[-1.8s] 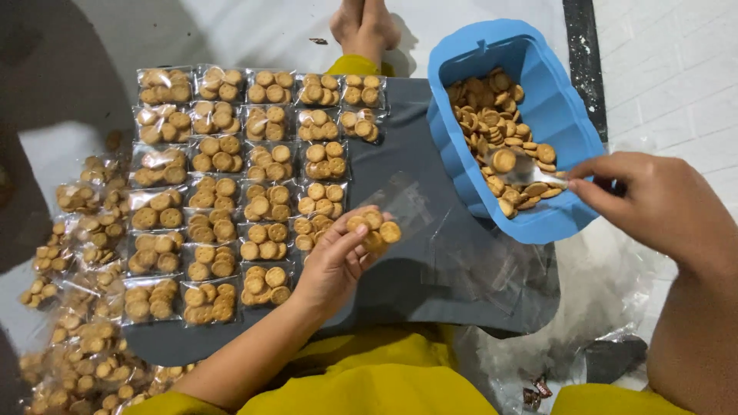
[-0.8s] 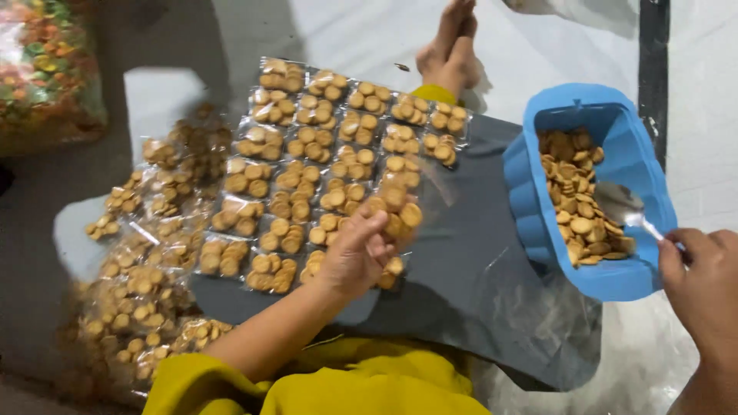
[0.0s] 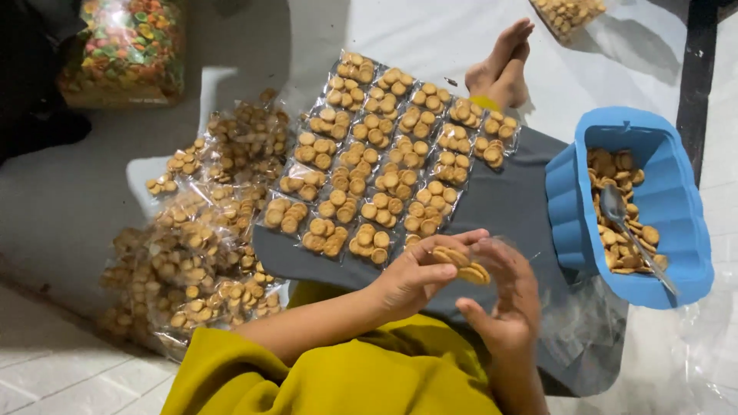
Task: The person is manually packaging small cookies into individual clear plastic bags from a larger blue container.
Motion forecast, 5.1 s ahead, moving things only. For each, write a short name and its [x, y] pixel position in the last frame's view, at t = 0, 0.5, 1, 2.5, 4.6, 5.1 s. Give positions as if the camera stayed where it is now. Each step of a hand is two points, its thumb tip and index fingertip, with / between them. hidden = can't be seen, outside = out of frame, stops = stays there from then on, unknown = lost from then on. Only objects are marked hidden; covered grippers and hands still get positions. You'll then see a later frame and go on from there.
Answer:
small clear cookie bag: [464, 263] [462, 272] [458, 279] [467, 245] [492, 183] [492, 183]
left hand: [453, 274]/[458, 255] [460, 292]/[469, 250] [459, 271]/[462, 264] [459, 279]/[468, 223] unknown
right hand: [457, 307]/[491, 249] [449, 290]/[468, 262] [481, 280]/[482, 272] [448, 273]/[475, 250] [529, 279]/[541, 255] [523, 280]/[534, 259]

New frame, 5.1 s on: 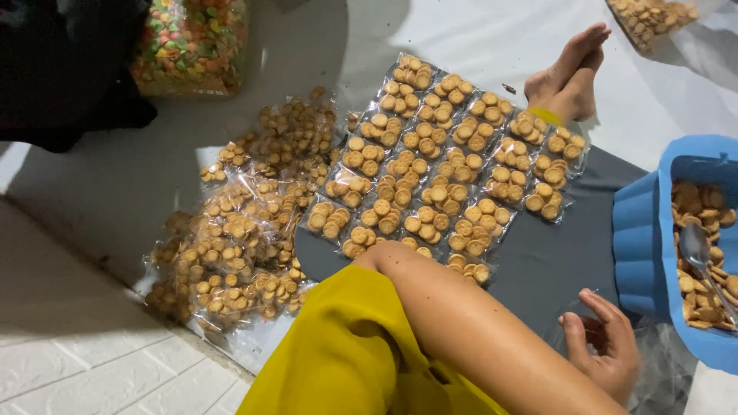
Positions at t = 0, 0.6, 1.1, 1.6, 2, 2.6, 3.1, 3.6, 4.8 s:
small clear cookie bag: hidden hidden hidden [528, 344] [475, 327] [504, 310] [503, 325] [489, 336] [488, 323]
right hand: [567, 323]/[582, 301] [561, 331]/[572, 307] [578, 349]/[593, 336] [523, 375]/[526, 362] [493, 391]/[510, 366] [490, 325]/[505, 306] [481, 355]/[491, 328] [476, 366]/[474, 343] [627, 362]/[652, 332]

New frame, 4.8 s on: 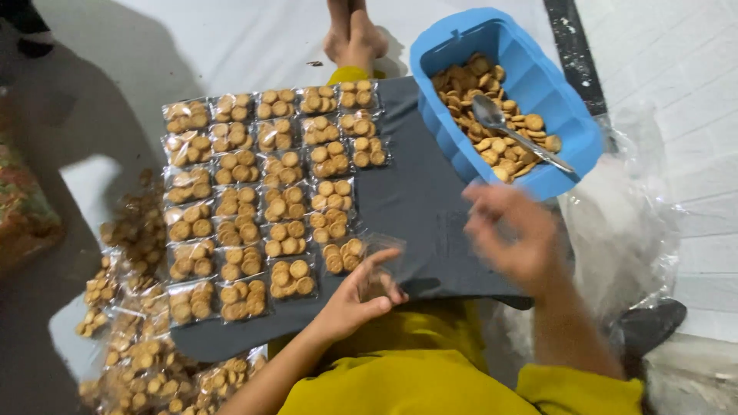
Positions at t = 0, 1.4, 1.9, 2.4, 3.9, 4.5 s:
metal spoon: [514, 136] [521, 129] [527, 138] [426, 213] [530, 147] [519, 161]
small clear cookie bag: [381, 265] [389, 264] [385, 260] [380, 266] [405, 254] [408, 256]
left hand: [393, 302]/[398, 253] [398, 299]/[405, 254] [394, 288]/[401, 252] [391, 288]/[401, 251] [375, 243]/[410, 240] [383, 249]/[412, 243]
right hand: [476, 226]/[469, 194] [553, 142]/[552, 130] [558, 148]/[566, 140] [470, 214]/[461, 205] [563, 158]/[566, 149] [562, 173]/[560, 157]

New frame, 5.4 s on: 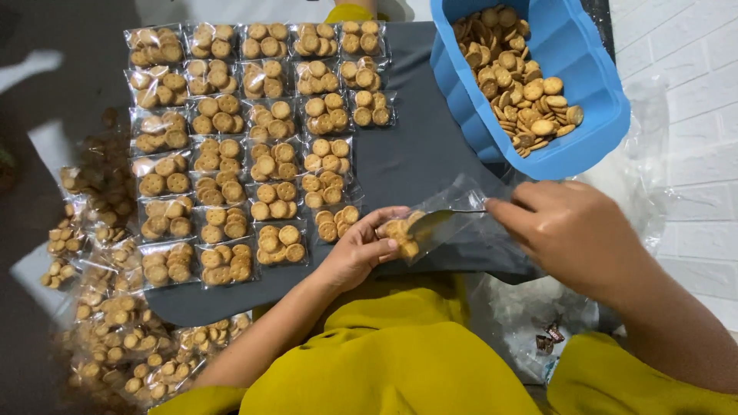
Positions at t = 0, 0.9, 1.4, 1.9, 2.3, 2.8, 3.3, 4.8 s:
metal spoon: [452, 214] [460, 211] [460, 206] [456, 204] [462, 206] [469, 197] [576, 80] [452, 188]
small clear cookie bag: [417, 228] [416, 228] [406, 226] [402, 225] [401, 225] [399, 228] [406, 218] [404, 206]
left hand: [395, 246]/[406, 211] [396, 238]/[400, 206] [391, 236]/[397, 216] [387, 232]/[392, 212] [389, 233]/[397, 209] [382, 225]/[397, 213] [378, 223]/[397, 202] [381, 226]/[392, 193]
right hand: [512, 229]/[495, 199] [518, 217]/[502, 200] [517, 214]/[505, 195] [515, 208]/[504, 195] [524, 209]/[518, 197] [532, 201]/[532, 188] [600, 94]/[609, 94] [505, 198]/[507, 182]

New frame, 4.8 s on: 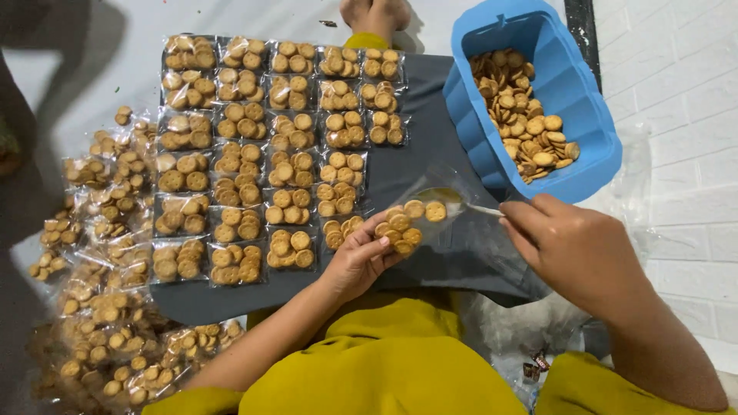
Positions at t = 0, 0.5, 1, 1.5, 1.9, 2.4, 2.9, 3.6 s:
metal spoon: [466, 206] [496, 191] [578, 134] [540, 140] stops
small clear cookie bag: [409, 224] [390, 221] [318, 185] [334, 172] [369, 193] [376, 206] [377, 207] [376, 218]
left hand: [387, 241]/[399, 211] [377, 235]/[386, 207] [328, 202]/[327, 160] [332, 186]/[337, 151] [375, 192]/[367, 176] [385, 202]/[377, 175] [375, 195]/[375, 181] [361, 210]/[373, 198]
right hand: [509, 221]/[512, 207] [549, 207]/[549, 194] [608, 153]/[621, 147] [500, 188]/[506, 159] [386, 202]/[400, 156] [392, 194]/[391, 172] [393, 191]/[391, 187] [396, 196]/[395, 201]

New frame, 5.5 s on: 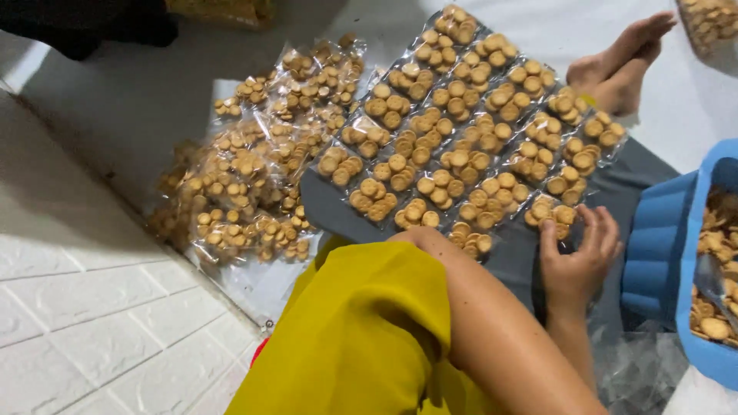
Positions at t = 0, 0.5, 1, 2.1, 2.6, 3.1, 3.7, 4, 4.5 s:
small clear cookie bag: [550, 216] [553, 235] stops
empty clear plastic bag: hidden hidden hidden hidden [515, 354] [504, 288] [507, 310] [490, 278] [513, 301]
right hand: [548, 226]/[578, 209] [563, 234]/[587, 217] unknown

